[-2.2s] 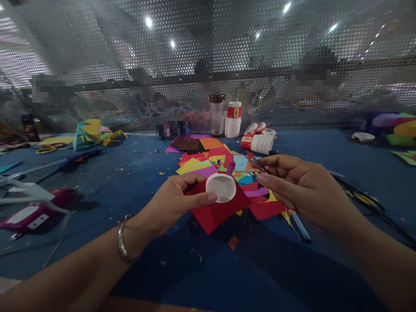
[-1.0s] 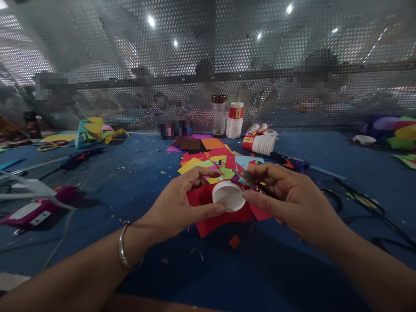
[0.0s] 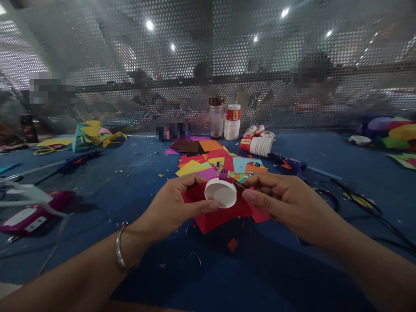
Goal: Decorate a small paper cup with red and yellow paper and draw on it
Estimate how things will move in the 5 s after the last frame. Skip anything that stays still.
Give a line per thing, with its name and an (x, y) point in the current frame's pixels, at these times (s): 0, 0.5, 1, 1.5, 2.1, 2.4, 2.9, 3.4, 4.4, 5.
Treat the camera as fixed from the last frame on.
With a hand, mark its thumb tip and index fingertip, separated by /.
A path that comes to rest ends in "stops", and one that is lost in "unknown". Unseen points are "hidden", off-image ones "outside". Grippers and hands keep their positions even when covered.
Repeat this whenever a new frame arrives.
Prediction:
small white paper cup: (220, 192) (221, 194) (221, 192) (220, 195) (223, 204) (226, 211) (230, 205) (225, 200) (228, 207) (227, 204)
red paper sheet: (216, 211) (217, 212) (217, 212) (207, 205) (206, 214) (206, 218) (210, 207) (205, 198) (207, 192) (209, 187)
small metal scissors: (242, 185) (243, 187) (246, 180) (254, 173) (254, 181) (247, 190) (252, 183) (252, 182) (247, 185) (249, 183)
left hand: (224, 204)/(218, 191) (226, 205)/(218, 193) (224, 204)/(216, 191) (220, 206)/(209, 170) (219, 215)/(211, 173) (220, 222)/(216, 173) (225, 226)/(219, 195) (221, 212)/(218, 199) (218, 214)/(213, 176) (227, 216)/(226, 197)
right hand: (237, 192)/(234, 200) (238, 193)/(244, 205) (241, 185)/(240, 196) (244, 178)/(247, 183) (234, 189)/(247, 191) (228, 203)/(239, 198) (235, 195)/(243, 191) (235, 194)/(242, 190) (230, 198)/(237, 192) (231, 195)/(237, 189)

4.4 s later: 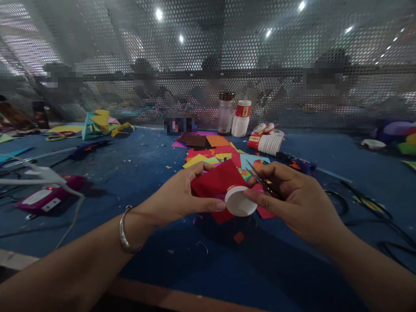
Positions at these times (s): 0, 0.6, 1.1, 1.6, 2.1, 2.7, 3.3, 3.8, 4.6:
small white paper cup: (240, 200) (240, 197) (237, 194) (233, 184) (234, 186) (234, 188) stops
red paper sheet: (219, 185) (221, 179) (227, 172) (220, 163) (221, 164) (222, 165) (225, 166) (227, 166) (229, 165)
left hand: (232, 205)/(224, 170) (240, 208)/(238, 190) (237, 198)/(231, 186) (235, 190)/(228, 177) (230, 194)/(230, 175) (232, 195)/(232, 172) (230, 193)/(229, 173) (228, 192)/(228, 177) (230, 191)/(222, 169)
right hand: (244, 191)/(250, 186) (244, 188)/(250, 183) (244, 181)/(248, 182) (249, 175)/(249, 192) (249, 180)/(252, 201) (249, 179)/(259, 203) (250, 179)/(259, 204) (249, 180)/(262, 206) (251, 181)/(264, 209)

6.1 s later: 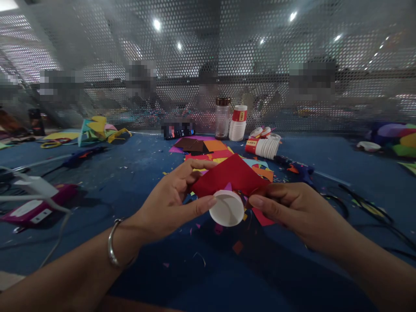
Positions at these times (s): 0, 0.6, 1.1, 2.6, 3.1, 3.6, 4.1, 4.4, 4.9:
small white paper cup: (227, 207) (225, 207) (226, 208) (227, 221) (228, 216) (229, 210) stops
red paper sheet: (231, 178) (228, 180) (229, 182) (234, 192) (234, 190) (237, 188) stops
left hand: (221, 199)/(216, 170) (221, 198)/(217, 169) (223, 198)/(224, 180) (228, 215)/(224, 164) (228, 213)/(222, 170) (224, 218)/(219, 209) (224, 215)/(219, 213) (223, 210)/(215, 204) (222, 211)/(215, 209)
right hand: (245, 197)/(250, 219) (241, 200)/(236, 209) (240, 203)/(237, 213) (241, 216)/(234, 222) (240, 208)/(240, 223) (243, 206)/(234, 207) (243, 204)/(242, 219) (244, 203)/(239, 211) (244, 203)/(243, 218)

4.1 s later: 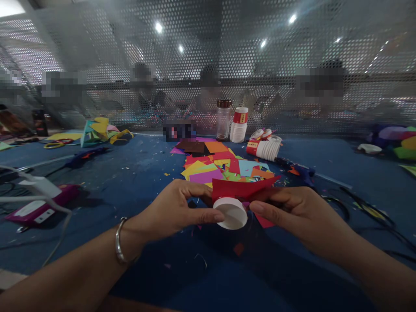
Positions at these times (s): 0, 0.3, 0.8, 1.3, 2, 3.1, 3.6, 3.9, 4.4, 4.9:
left hand: (226, 217)/(220, 214) (224, 211)/(217, 205) (224, 212)/(217, 210) (226, 214)/(217, 215) (225, 218)/(225, 210) (224, 224)/(220, 213) (224, 216)/(226, 204) (224, 215)/(227, 204) (223, 208)/(210, 193) (222, 208)/(210, 193)
right hand: (245, 206)/(243, 221) (246, 204)/(240, 212) (246, 204)/(244, 219) (245, 206)/(246, 223) (244, 215)/(233, 213) (244, 209)/(244, 222) (245, 206)/(242, 219) (245, 209)/(243, 220) (245, 206)/(246, 221) (244, 206)/(247, 224)

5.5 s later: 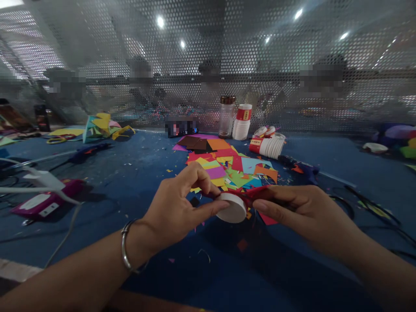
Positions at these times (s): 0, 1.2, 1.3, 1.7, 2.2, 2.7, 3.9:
small white paper cup: (231, 207) (231, 209) (232, 210) (232, 210) (232, 213) (228, 202) (239, 199)
red paper sheet: (252, 194) (253, 195) (254, 195) (255, 195) (255, 196) (259, 213) (259, 213)
small metal scissors: hidden hidden hidden hidden hidden (257, 178) (254, 191)
left hand: (226, 201)/(207, 195) (226, 203)/(212, 191) (227, 203)/(214, 191) (225, 204)/(218, 188) (227, 206)/(225, 183) (224, 196)/(217, 183) (232, 198)/(218, 175)
right hand: (249, 204)/(244, 215) (248, 204)/(248, 220) (248, 205)/(247, 220) (247, 205)/(243, 216) (247, 206)/(241, 217) (256, 183)/(256, 195) (249, 196)/(244, 205)

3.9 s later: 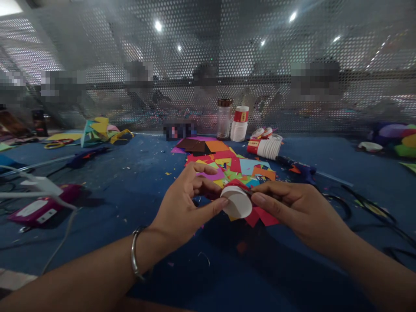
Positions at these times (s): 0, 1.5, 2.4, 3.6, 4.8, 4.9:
left hand: (230, 200)/(216, 178) (229, 204)/(214, 186) (222, 198)/(216, 191) (223, 199)/(218, 184) (225, 205)/(223, 183) (226, 205)/(223, 183)
right hand: (246, 197)/(241, 207) (247, 198)/(243, 209) (248, 196)/(244, 204) (251, 193)/(247, 207) (245, 199)/(246, 216) (245, 200)/(246, 216)

